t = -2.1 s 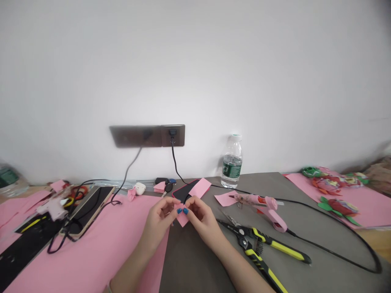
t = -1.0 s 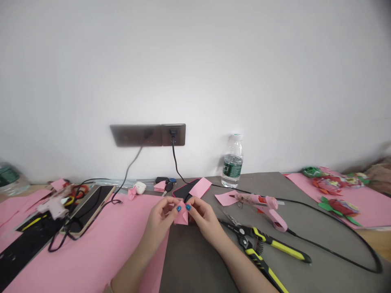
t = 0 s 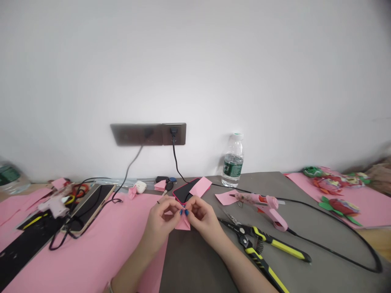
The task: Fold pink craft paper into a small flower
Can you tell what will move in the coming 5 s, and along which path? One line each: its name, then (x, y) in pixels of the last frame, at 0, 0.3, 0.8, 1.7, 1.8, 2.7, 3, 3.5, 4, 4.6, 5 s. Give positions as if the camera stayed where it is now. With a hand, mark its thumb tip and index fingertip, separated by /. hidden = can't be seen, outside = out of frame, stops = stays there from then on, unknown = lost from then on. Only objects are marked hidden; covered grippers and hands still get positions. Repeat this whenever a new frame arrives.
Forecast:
small folded pink paper: (183, 219) (185, 217) (185, 213) (183, 211) (183, 211) (182, 215) (183, 215) (181, 212) (181, 213) (181, 211) (180, 208)
left hand: (182, 211)/(183, 212) (181, 211)/(184, 210) (181, 205)/(180, 203) (182, 205)/(177, 215) (184, 207)/(177, 215) (182, 206)/(177, 220) (184, 207)/(175, 220) (185, 208)/(178, 217) (187, 211)/(179, 219) (186, 210)/(181, 215) (186, 210)/(183, 209)
right hand: (183, 210)/(187, 211) (186, 208)/(187, 209) (189, 212)/(189, 213) (186, 204)/(188, 210) (187, 203)/(188, 210) (182, 208)/(185, 212) (183, 207)/(187, 213) (185, 206)/(186, 207) (186, 207)/(186, 210) (186, 207)/(186, 211) (189, 209)/(183, 213)

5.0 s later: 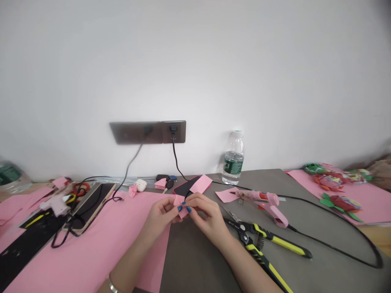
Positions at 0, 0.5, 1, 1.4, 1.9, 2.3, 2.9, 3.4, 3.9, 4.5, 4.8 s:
small folded pink paper: (180, 206) (183, 208) (184, 209) (180, 204) (180, 206) (183, 210) (179, 204) (180, 201) (178, 199) (181, 199) (184, 202)
left hand: (186, 207)/(183, 207) (188, 209)/(185, 212) (190, 212)/(185, 214) (184, 207)/(181, 209) (179, 205)/(178, 208) (178, 209)/(181, 216) (177, 207)/(178, 203) (184, 206)/(181, 204) (182, 202)/(181, 202) (183, 203)/(186, 199) (182, 202)/(186, 200)
right hand: (189, 206)/(183, 211) (186, 203)/(187, 207) (186, 205)/(190, 202) (185, 205)/(184, 207) (186, 205)/(185, 205) (188, 205)/(188, 206) (181, 210)/(181, 200) (186, 203)/(186, 205) (181, 210)/(181, 205) (184, 205)/(186, 204) (189, 204)/(188, 206)

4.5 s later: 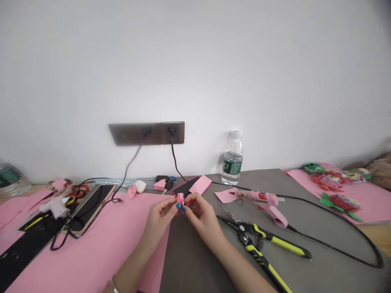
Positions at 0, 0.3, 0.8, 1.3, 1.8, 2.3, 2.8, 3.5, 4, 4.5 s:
small folded pink paper: (180, 200) (184, 203) (182, 205) (180, 205) (180, 210) (179, 212) (178, 203) (177, 208) (176, 205) (180, 206)
left hand: (182, 204)/(185, 200) (181, 203)/(185, 201) (183, 208)/(183, 207) (180, 207)/(179, 204) (181, 211)/(181, 207) (179, 211)/(182, 204) (184, 205)/(181, 201) (184, 205)/(182, 208) (182, 204)/(181, 201) (182, 206)/(181, 209)

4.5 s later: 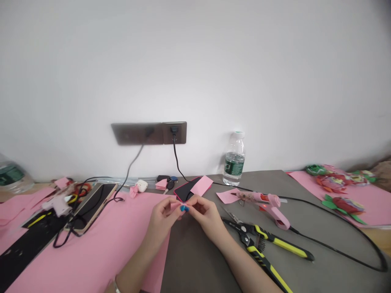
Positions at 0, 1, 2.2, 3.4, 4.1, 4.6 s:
right hand: (185, 206)/(186, 210) (188, 202)/(191, 208) (187, 202)/(189, 207) (186, 203)/(188, 200) (188, 207)/(182, 206) (189, 206)/(186, 210)

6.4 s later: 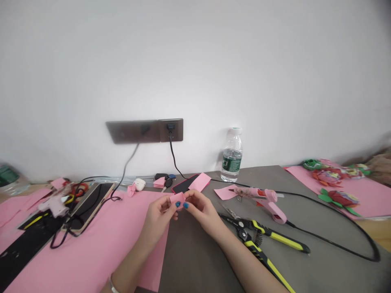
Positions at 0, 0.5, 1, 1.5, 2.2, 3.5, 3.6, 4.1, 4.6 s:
small folded pink paper: (178, 199) (179, 202) (179, 203) (180, 203) (183, 200) (181, 209) stops
left hand: (181, 202)/(179, 208) (178, 200)/(176, 197) (180, 201)/(179, 204) (180, 201)/(179, 202) (184, 205)/(182, 198) (181, 204)/(180, 205) (181, 204)/(179, 206) (182, 207)/(179, 210) (183, 203)/(181, 206)
right hand: (185, 201)/(183, 200) (184, 203)/(185, 207) (184, 205)/(185, 209) (183, 203)/(184, 208) (183, 206)/(188, 209) (184, 202)/(185, 203) (183, 203)/(184, 204) (184, 205)/(187, 208) (188, 208)/(187, 210)

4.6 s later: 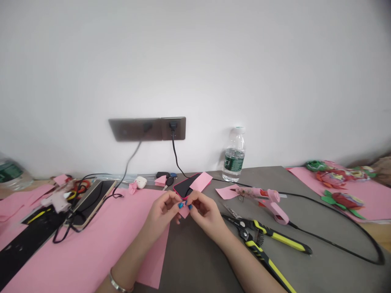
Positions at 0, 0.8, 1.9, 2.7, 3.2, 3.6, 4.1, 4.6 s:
small folded pink paper: (184, 209) (182, 203) (182, 206) (183, 199) (183, 197) (182, 198) (184, 197) (181, 199)
left hand: (184, 201)/(182, 205) (180, 201)/(181, 202) (183, 200)/(182, 207) (182, 198)/(181, 202) (176, 201)/(179, 200) (177, 201)/(179, 200) (181, 202)/(183, 193) (183, 203)/(186, 194)
right hand: (190, 207)/(188, 208) (185, 202)/(186, 202) (183, 200)/(186, 206) (187, 197)/(186, 202) (187, 197)/(187, 197) (186, 197)/(184, 196) (186, 199)/(190, 191) (184, 200)/(184, 197)

